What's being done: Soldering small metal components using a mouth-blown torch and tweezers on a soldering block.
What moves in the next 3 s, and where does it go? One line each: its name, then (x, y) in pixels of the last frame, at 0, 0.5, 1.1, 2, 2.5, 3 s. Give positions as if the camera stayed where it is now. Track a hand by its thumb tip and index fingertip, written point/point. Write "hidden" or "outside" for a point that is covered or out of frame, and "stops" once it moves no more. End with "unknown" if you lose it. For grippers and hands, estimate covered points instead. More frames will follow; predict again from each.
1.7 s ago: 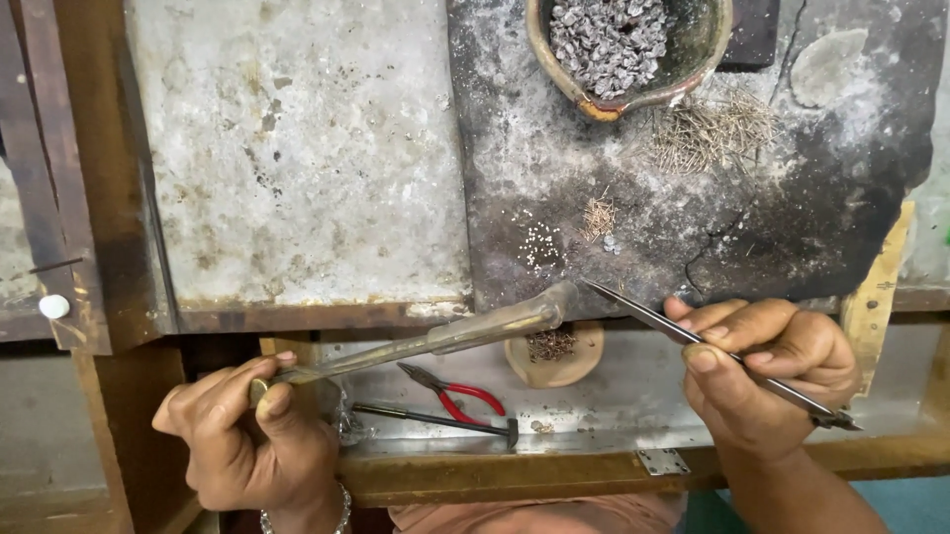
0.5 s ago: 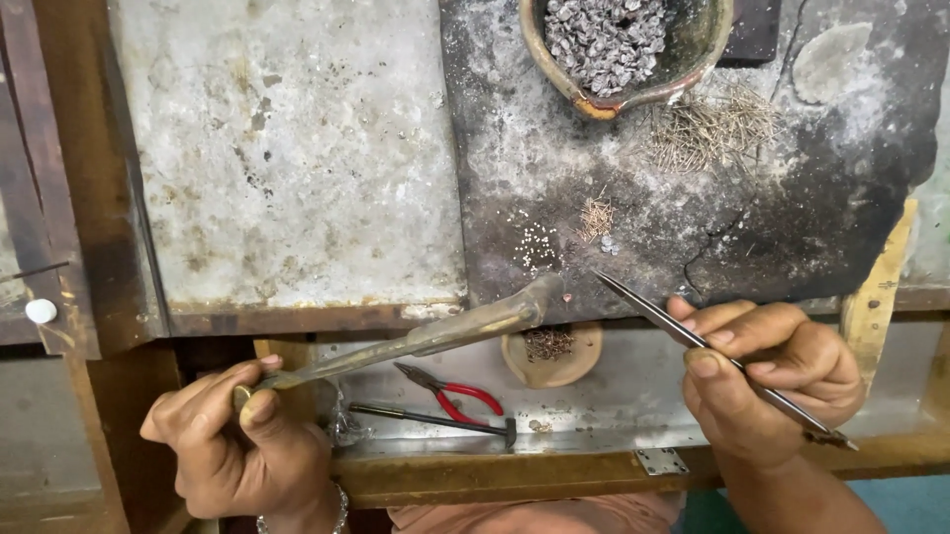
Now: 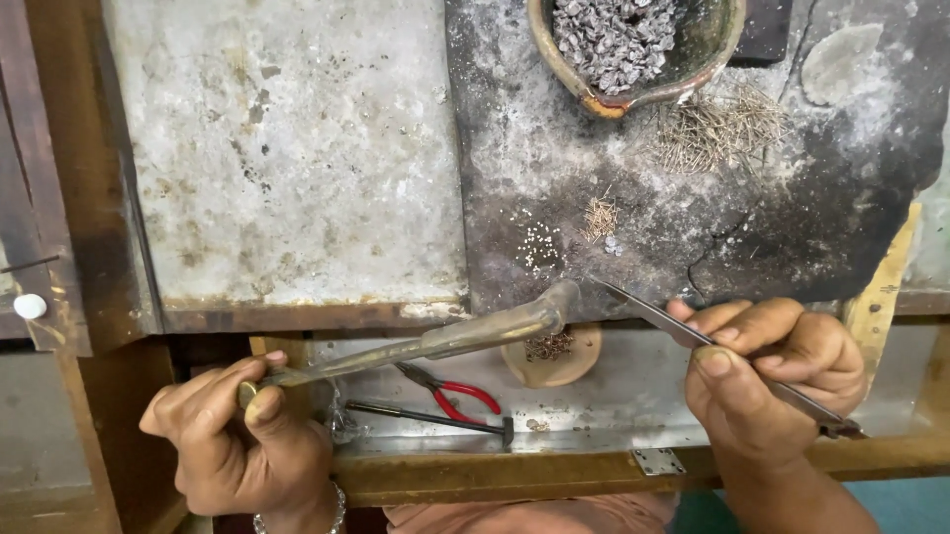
brass soldering torch: (413, 347) (414, 349) (413, 351) (412, 350) (401, 347) (391, 348)
long steel tweezers: (727, 359) (721, 361) (723, 362) (721, 362) (721, 362) (756, 397)
left hand: (262, 390)/(257, 376) (264, 388)/(261, 372) (264, 389)/(259, 372) (267, 389)/(259, 373) (252, 393)/(245, 372) (242, 398)/(237, 381)
right hand: (712, 358)/(763, 373) (705, 363)/(752, 381) (705, 364)/(753, 380) (705, 363)/(755, 380) (703, 362)/(756, 381) (723, 397)/(784, 402)

